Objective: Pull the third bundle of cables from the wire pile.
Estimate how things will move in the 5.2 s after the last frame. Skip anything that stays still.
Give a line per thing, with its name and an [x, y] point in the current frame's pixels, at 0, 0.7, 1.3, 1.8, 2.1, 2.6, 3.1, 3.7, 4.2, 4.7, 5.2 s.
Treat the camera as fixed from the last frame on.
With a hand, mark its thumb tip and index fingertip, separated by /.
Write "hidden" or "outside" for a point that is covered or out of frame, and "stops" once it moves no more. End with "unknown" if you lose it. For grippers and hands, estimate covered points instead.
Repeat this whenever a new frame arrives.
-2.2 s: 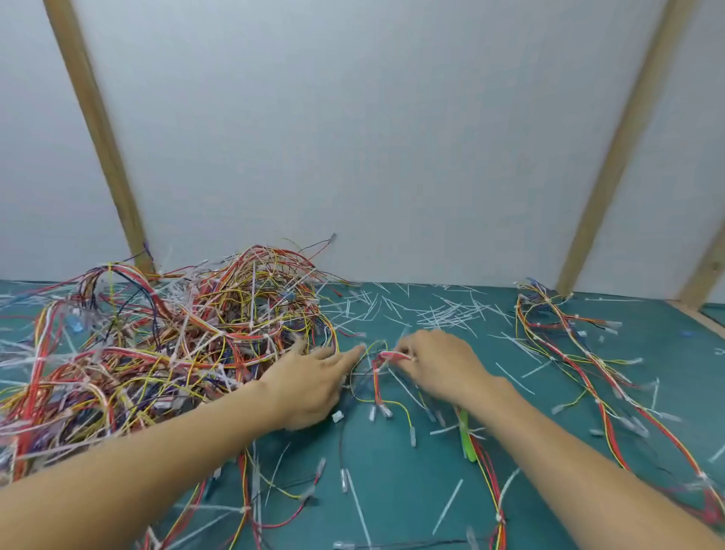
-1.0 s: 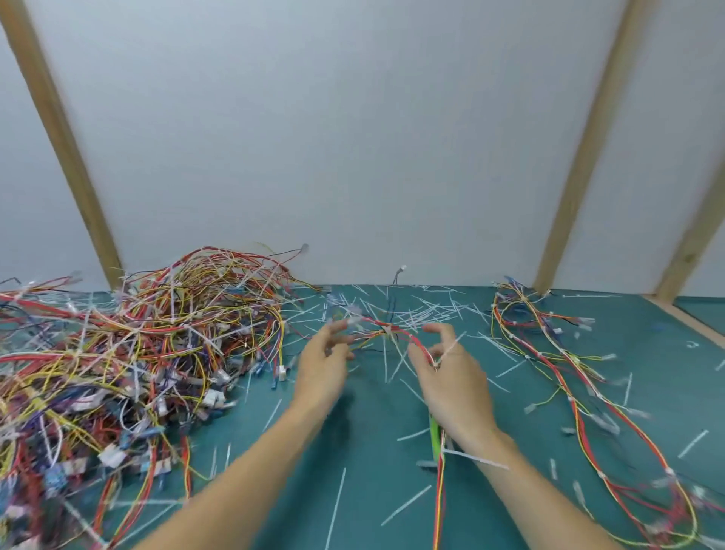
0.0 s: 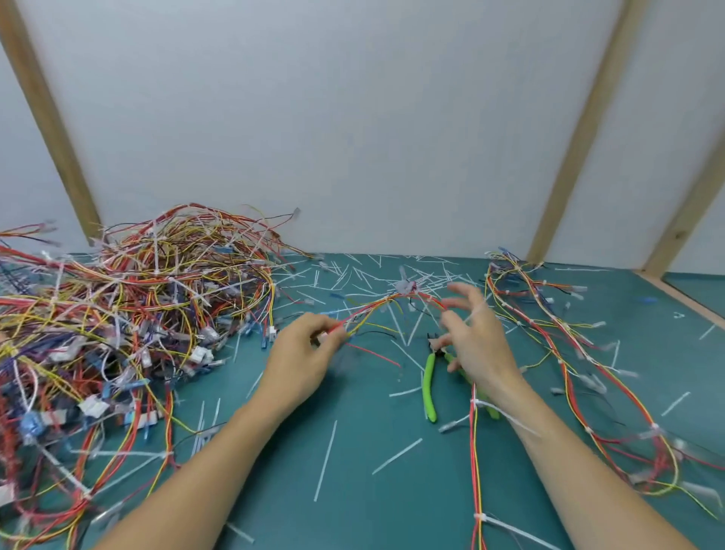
red and yellow cable bundle: [436, 303] [464, 353] [478, 361] [482, 367] [482, 368] [482, 369] [481, 366] [398, 327] [398, 323] [404, 321] [414, 310]
left hand: [343, 330]/[345, 339] [357, 342]/[367, 323] [351, 324]/[348, 330] [357, 330]/[358, 333] [332, 318]/[333, 325] [330, 321]/[317, 303] [408, 383]/[391, 367] [326, 331]/[329, 335] [308, 314]/[318, 328] [299, 314]/[310, 326] [310, 316]/[306, 315]
right hand: [442, 310]/[444, 286] [374, 359]/[372, 315] [380, 333]/[385, 345] [398, 320]/[404, 340] [406, 320]/[405, 333] [403, 321]/[402, 342] [393, 328]/[397, 345] [399, 361]/[402, 295] [375, 362]/[404, 294] [408, 335]/[439, 285] [416, 315]/[426, 356]

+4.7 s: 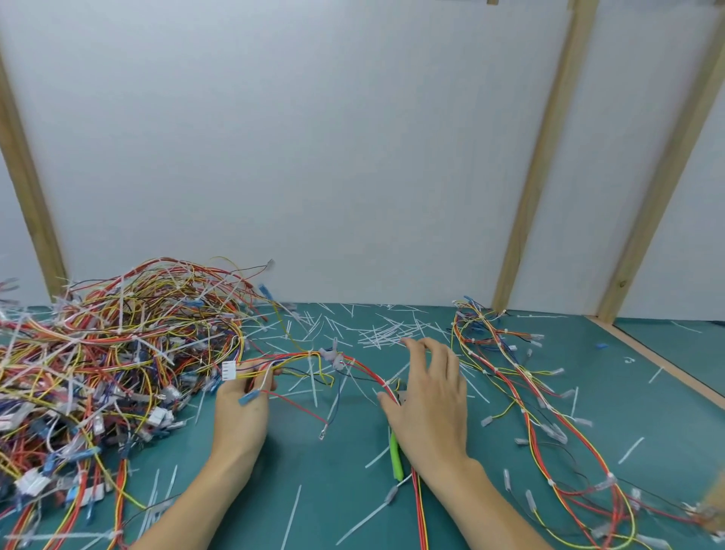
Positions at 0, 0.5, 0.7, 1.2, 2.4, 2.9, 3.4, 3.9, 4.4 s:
red and yellow cable bundle: [372, 374] [381, 363] [393, 352] [401, 348] [321, 371] [281, 368] [347, 346] [343, 369] [303, 395]
left hand: [266, 369]/[277, 382] [278, 371]/[274, 371] [286, 383]/[288, 370] [274, 374]/[284, 356] [319, 380]/[319, 382] [276, 357]/[283, 361] [305, 373]/[304, 353] [288, 363]/[305, 363] [291, 354]/[330, 359]
right hand: [376, 388]/[404, 337] [383, 368]/[393, 409] [409, 352]/[392, 378] [408, 370]/[387, 355] [365, 379]/[367, 349] [344, 382]/[327, 396] [353, 396]/[346, 386] [386, 406]/[363, 418] [372, 434]/[357, 448]

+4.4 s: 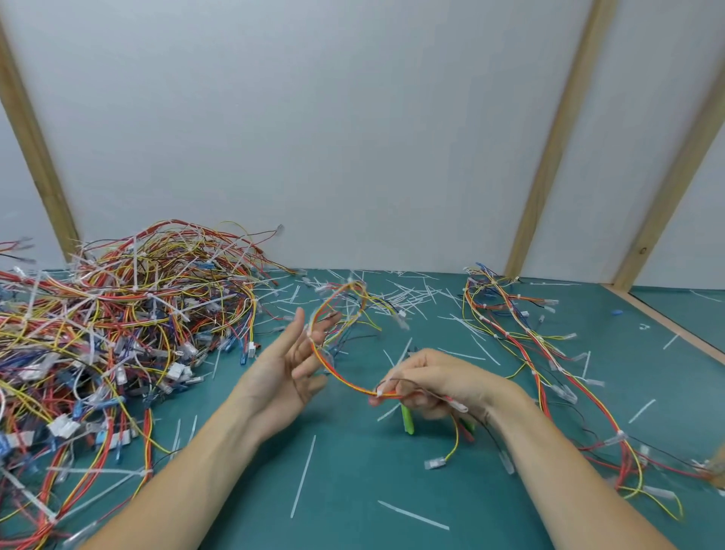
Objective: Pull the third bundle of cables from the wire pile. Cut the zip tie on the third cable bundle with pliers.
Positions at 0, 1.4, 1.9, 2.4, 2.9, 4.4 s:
red and yellow cable bundle: [317, 352] [345, 303] [330, 300] [400, 311] [402, 288] [359, 325]
green-handled cutting pliers: [407, 413] [412, 394] [376, 333] [422, 304] [438, 307] [390, 325]
left hand: [304, 312]/[343, 318] [286, 319]/[302, 329] [291, 325]/[306, 338] [362, 362]/[363, 383] [318, 354]/[334, 336] [330, 341]/[348, 333]
right hand: [385, 388]/[370, 402] [395, 390]/[431, 385] [378, 326]/[353, 346] [386, 324]/[397, 317] [411, 313]/[401, 306] [382, 348]/[379, 324]

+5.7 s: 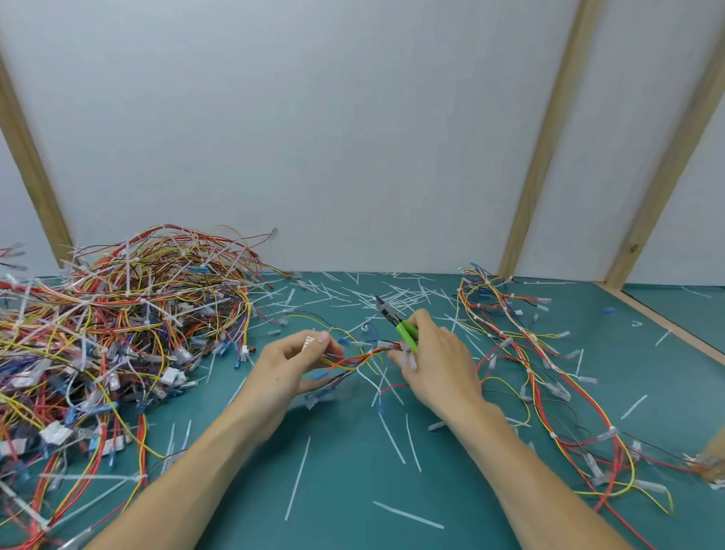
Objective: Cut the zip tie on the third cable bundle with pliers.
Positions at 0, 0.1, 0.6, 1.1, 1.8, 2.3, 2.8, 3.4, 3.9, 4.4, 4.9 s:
red and yellow cable bundle: [374, 353] [372, 344] [364, 347] [362, 321] [355, 300] [339, 341] [344, 346] [351, 350] [360, 364] [384, 365] [355, 354]
green-handled cutting pliers: [403, 329] [408, 326] [393, 330] [427, 291] [386, 321] [368, 339] [369, 333] [373, 334] [396, 324] [399, 288] [381, 338]
left hand: [327, 332]/[339, 351] [310, 315]/[329, 335] [359, 368]/[354, 369] [304, 348]/[316, 346] [333, 351]/[350, 352] [325, 335]/[337, 347] [329, 328]/[332, 371] [346, 351]/[344, 353] [327, 340]/[334, 361] [335, 341]/[344, 354] [325, 333]/[329, 352]
right hand: [392, 343]/[408, 332] [392, 339]/[408, 335] [374, 343]/[395, 339] [396, 308]/[401, 289] [359, 330]/[368, 316] [353, 345]/[354, 339] [349, 350]/[363, 332] [356, 349]/[367, 345] [373, 317]/[373, 336] [391, 296]/[377, 279] [364, 351]/[380, 338]

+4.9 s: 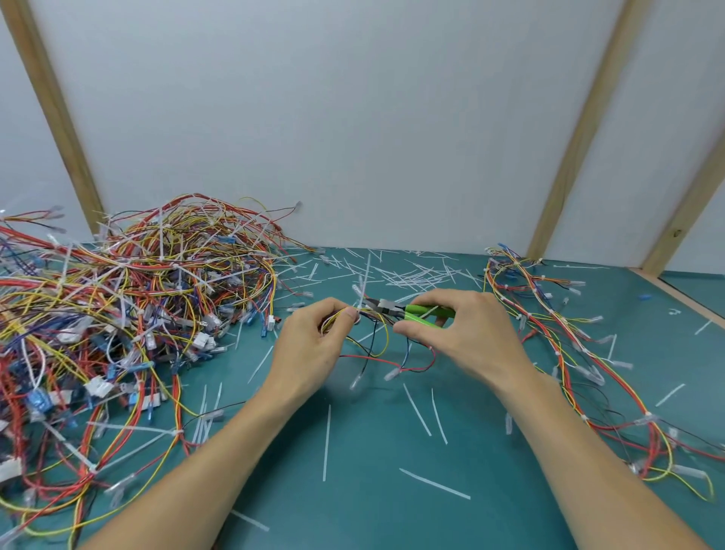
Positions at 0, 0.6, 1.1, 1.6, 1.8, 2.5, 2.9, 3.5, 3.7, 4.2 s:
red and yellow cable bundle: [383, 327] [407, 354] [409, 361] [411, 367] [411, 366] [405, 360] [405, 360] [408, 361] [406, 357] [414, 346]
green-handled cutting pliers: [410, 312] [407, 324] [392, 334] [395, 338] [394, 336] [391, 335] [391, 335] [391, 334] [392, 326] [455, 293]
left hand: [353, 305]/[357, 324] [356, 320]/[356, 334] [358, 327]/[357, 340] [359, 327]/[358, 344] [359, 326]/[358, 342] [355, 326]/[353, 339] [355, 327]/[354, 341] [356, 325]/[353, 339] [354, 323]/[354, 337] [351, 316]/[358, 319]
right hand: [393, 323]/[408, 313] [389, 334]/[400, 325] [395, 333]/[394, 344] [394, 339]/[393, 338] [395, 332]/[393, 341] [391, 329]/[389, 342] [394, 329]/[390, 343] [395, 330]/[392, 340] [398, 322]/[396, 338] [422, 306]/[442, 303]

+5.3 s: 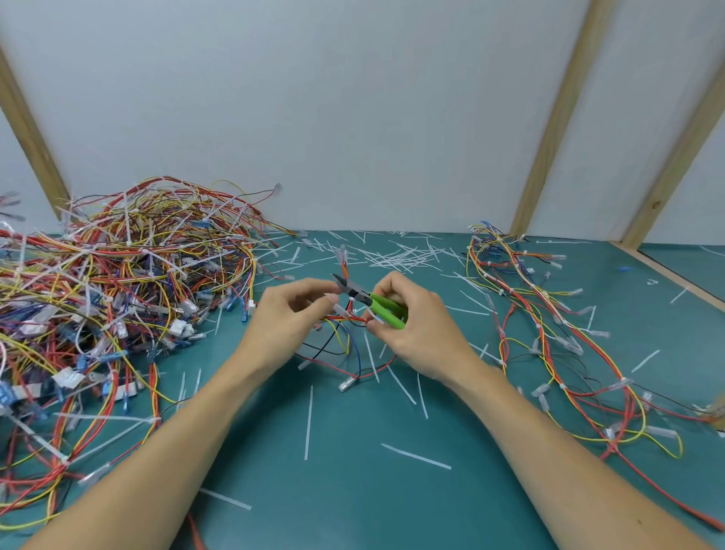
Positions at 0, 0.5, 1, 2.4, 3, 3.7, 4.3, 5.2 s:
red and yellow cable bundle: [357, 321] [355, 320] [366, 309] [341, 296] [337, 299] [335, 298] [339, 300] [343, 301]
green-handled cutting pliers: [379, 306] [380, 304] [391, 284] [380, 296] [376, 295] [373, 299] stops
left hand: [333, 297]/[342, 292] [350, 300]/[348, 307] [326, 276]/[328, 284] [314, 272]/[311, 277] [324, 277]/[320, 281] [318, 276]/[316, 279] [328, 279]/[326, 282] [332, 280]/[320, 272]
right hand: [367, 323]/[377, 305] [364, 319]/[375, 308] [388, 287]/[387, 294] [372, 305]/[379, 295] [365, 306]/[372, 297] [363, 310]/[370, 299] [364, 307]/[368, 309] [365, 310]/[373, 311]

